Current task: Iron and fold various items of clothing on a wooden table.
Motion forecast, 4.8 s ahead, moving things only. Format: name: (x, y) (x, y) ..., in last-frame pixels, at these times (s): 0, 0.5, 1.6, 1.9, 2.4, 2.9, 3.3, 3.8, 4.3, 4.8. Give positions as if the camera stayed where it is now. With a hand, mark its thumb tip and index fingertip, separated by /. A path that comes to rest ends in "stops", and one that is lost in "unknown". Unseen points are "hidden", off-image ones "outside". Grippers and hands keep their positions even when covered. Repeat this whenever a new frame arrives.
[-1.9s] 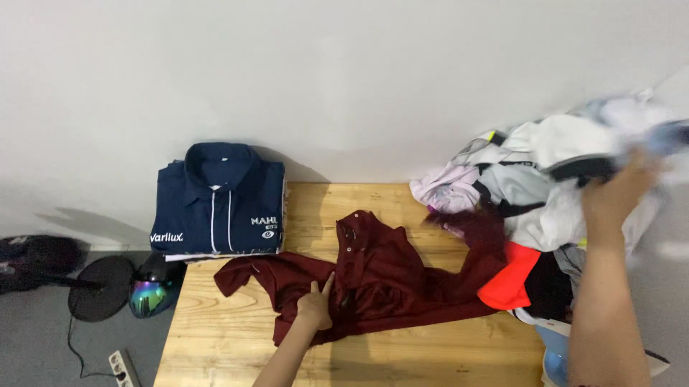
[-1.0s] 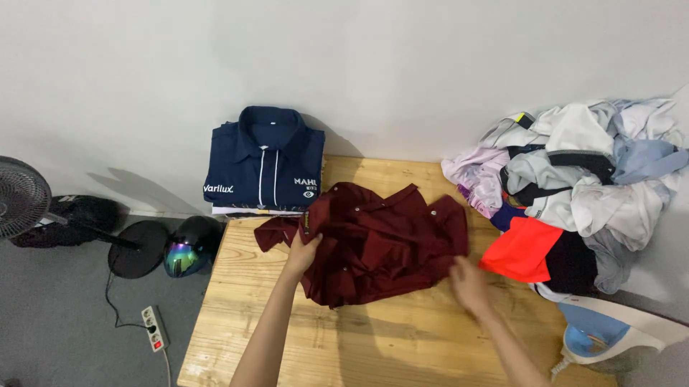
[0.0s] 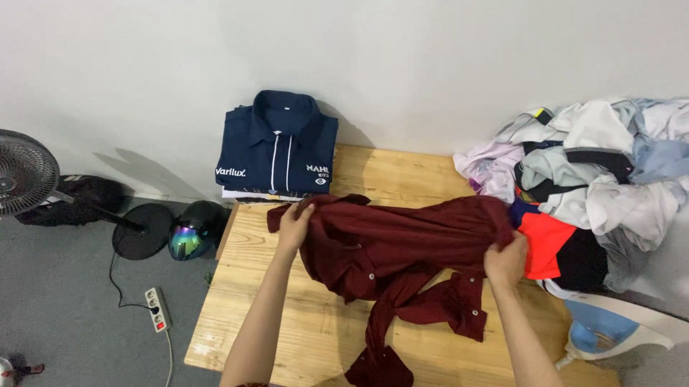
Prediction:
maroon button-up shirt: (398, 245) (405, 251) (445, 221) (465, 220) (451, 222) (453, 233) (454, 214) (451, 240) (421, 237) (402, 245)
left hand: (308, 207)/(308, 203) (340, 221)/(324, 214) (463, 239)/(459, 204) (472, 249)/(482, 224) (487, 245)/(497, 227) (536, 290)/(546, 285) (477, 220)/(450, 200) (444, 212)/(440, 200) (327, 212)/(330, 207) (397, 230)/(372, 197)
right hand: (495, 246)/(516, 229) (426, 266)/(423, 244) (457, 217)/(447, 211) (464, 217)/(455, 210) (467, 239)/(461, 226) (466, 258)/(463, 242) (445, 249)/(446, 234) (416, 221)/(419, 206) (452, 230)/(467, 213) (441, 227)/(442, 211)

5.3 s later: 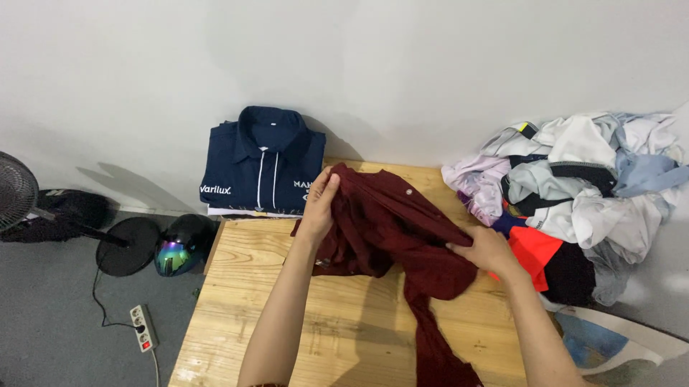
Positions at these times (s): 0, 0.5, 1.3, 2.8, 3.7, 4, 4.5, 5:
maroon button-up shirt: (393, 231) (393, 271) (414, 296) (402, 286) (433, 306) (431, 298) (392, 302) (384, 315)
left hand: (340, 178)/(348, 170) (371, 265)/(373, 237) (407, 330)/(417, 259) (331, 241)/(321, 229) (376, 311)/(384, 282) (346, 301)/(348, 283) (364, 287)/(370, 260) (318, 341)/(323, 321)
right hand: (450, 246)/(456, 229) (491, 274)/(484, 245) (476, 225)/(485, 195) (451, 238)/(464, 217) (424, 274)/(413, 261) (384, 268)/(377, 244) (411, 315)/(414, 295) (433, 329)/(428, 324)

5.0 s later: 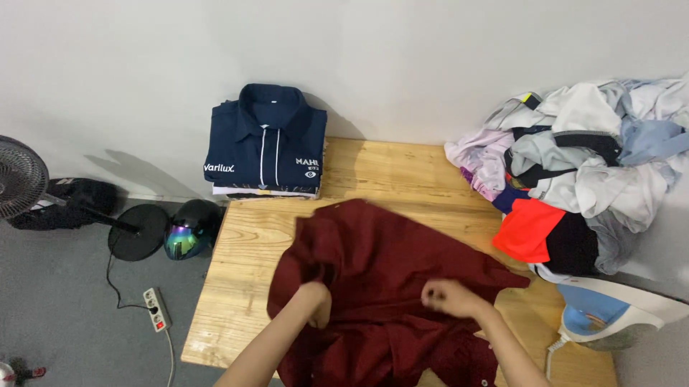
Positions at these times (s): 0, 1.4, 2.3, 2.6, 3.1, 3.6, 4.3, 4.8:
maroon button-up shirt: (385, 290) (382, 294) (380, 293) (371, 296) (371, 285) (375, 294) (367, 286) (382, 288)
left hand: (321, 317)/(325, 299) (328, 281)/(334, 256) (324, 315)/(324, 273) (298, 315)/(296, 283) (385, 325)/(400, 298) (361, 269)/(340, 231) (373, 271)/(347, 226) (405, 304)/(394, 251)
right hand: (433, 301)/(428, 297) (431, 272)/(440, 253) (421, 272)/(438, 243) (430, 268)/(460, 244) (434, 325)/(433, 310) (433, 258)/(437, 243) (418, 262)/(442, 233) (440, 290)/(474, 258)

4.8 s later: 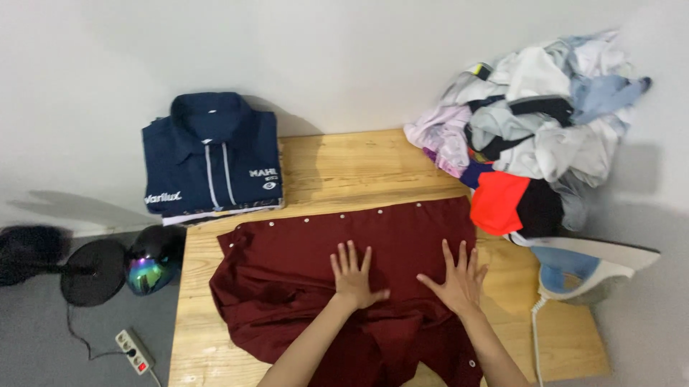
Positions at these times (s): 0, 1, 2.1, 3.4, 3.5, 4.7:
maroon button-up shirt: (361, 290) (339, 288) stops
blue and white iron: (581, 269) (472, 261) (433, 252) (424, 261) (417, 257) (395, 259)
left hand: (388, 299)/(370, 247) (379, 254)/(372, 228) (403, 238)/(399, 213) (382, 275)/(351, 243) (380, 276)/(349, 245) (336, 276)/(317, 250)
right hand: (420, 278)/(449, 240) (480, 248)/(507, 233) (426, 227)/(437, 211) (411, 235)/(421, 219) (405, 233)/(415, 216) (376, 236)/(385, 220)

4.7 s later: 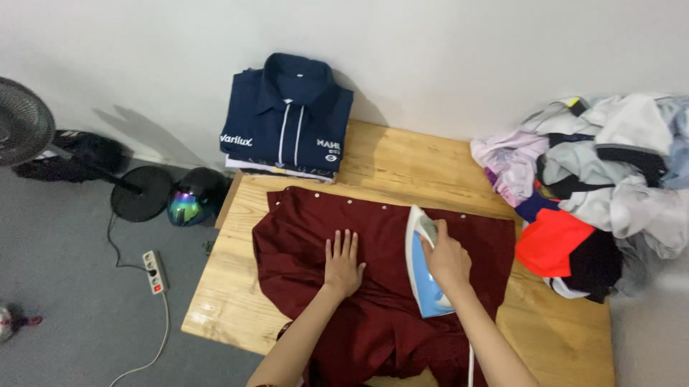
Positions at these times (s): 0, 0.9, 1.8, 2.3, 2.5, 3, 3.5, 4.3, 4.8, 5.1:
maroon button-up shirt: (371, 282) (371, 282) (371, 282) (371, 282) (371, 282) (371, 282) (365, 269) (368, 264) stops
blue and white iron: (428, 267) (416, 240) (401, 248) (376, 236) (376, 248) (381, 247) (358, 243) (351, 235) (341, 243) (338, 231)
left hand: (366, 264)/(356, 235) (364, 285)/(334, 238) (346, 256)/(324, 232) (339, 252)/(322, 224) (340, 252)/(323, 224) (338, 253)/(322, 224) (305, 225)/(293, 208) (292, 256)/(266, 222) (279, 248)/(260, 235) (279, 247)/(266, 242)
right hand: (422, 238)/(435, 225) (407, 210)/(426, 197) (392, 221)/(406, 207) (363, 210)/(377, 194) (364, 222)/(376, 206) (365, 223)/(376, 209) (340, 221)/(347, 206) (333, 223)/(341, 206) (322, 244)/(325, 223) (316, 227)/(323, 209)

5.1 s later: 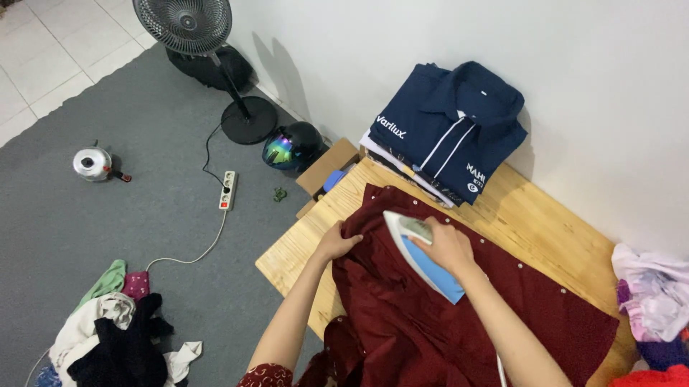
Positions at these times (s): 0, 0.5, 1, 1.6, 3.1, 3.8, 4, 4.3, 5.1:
maroon button-up shirt: (439, 303) (438, 302) (437, 303) (434, 305) (431, 304) (428, 316) stops
blue and white iron: (426, 256) (407, 243) (427, 248) (441, 285) (400, 254) (482, 307) (514, 316) (513, 354) (568, 365)
left hand: (357, 236)/(345, 223) (349, 233)/(340, 226) (350, 228)/(345, 222) (364, 215)/(356, 206) (341, 208)/(334, 209) (409, 246)/(418, 224) (418, 265)/(416, 235) (415, 264)/(416, 235) (454, 343)/(461, 286)
right hand: (408, 240)/(421, 226) (387, 229)/(402, 213) (409, 232)/(425, 221) (424, 275)/(434, 255) (378, 237)/(394, 222) (462, 298)/(473, 277) (498, 298)/(515, 287) (501, 358)/(511, 331) (554, 345)/(577, 340)

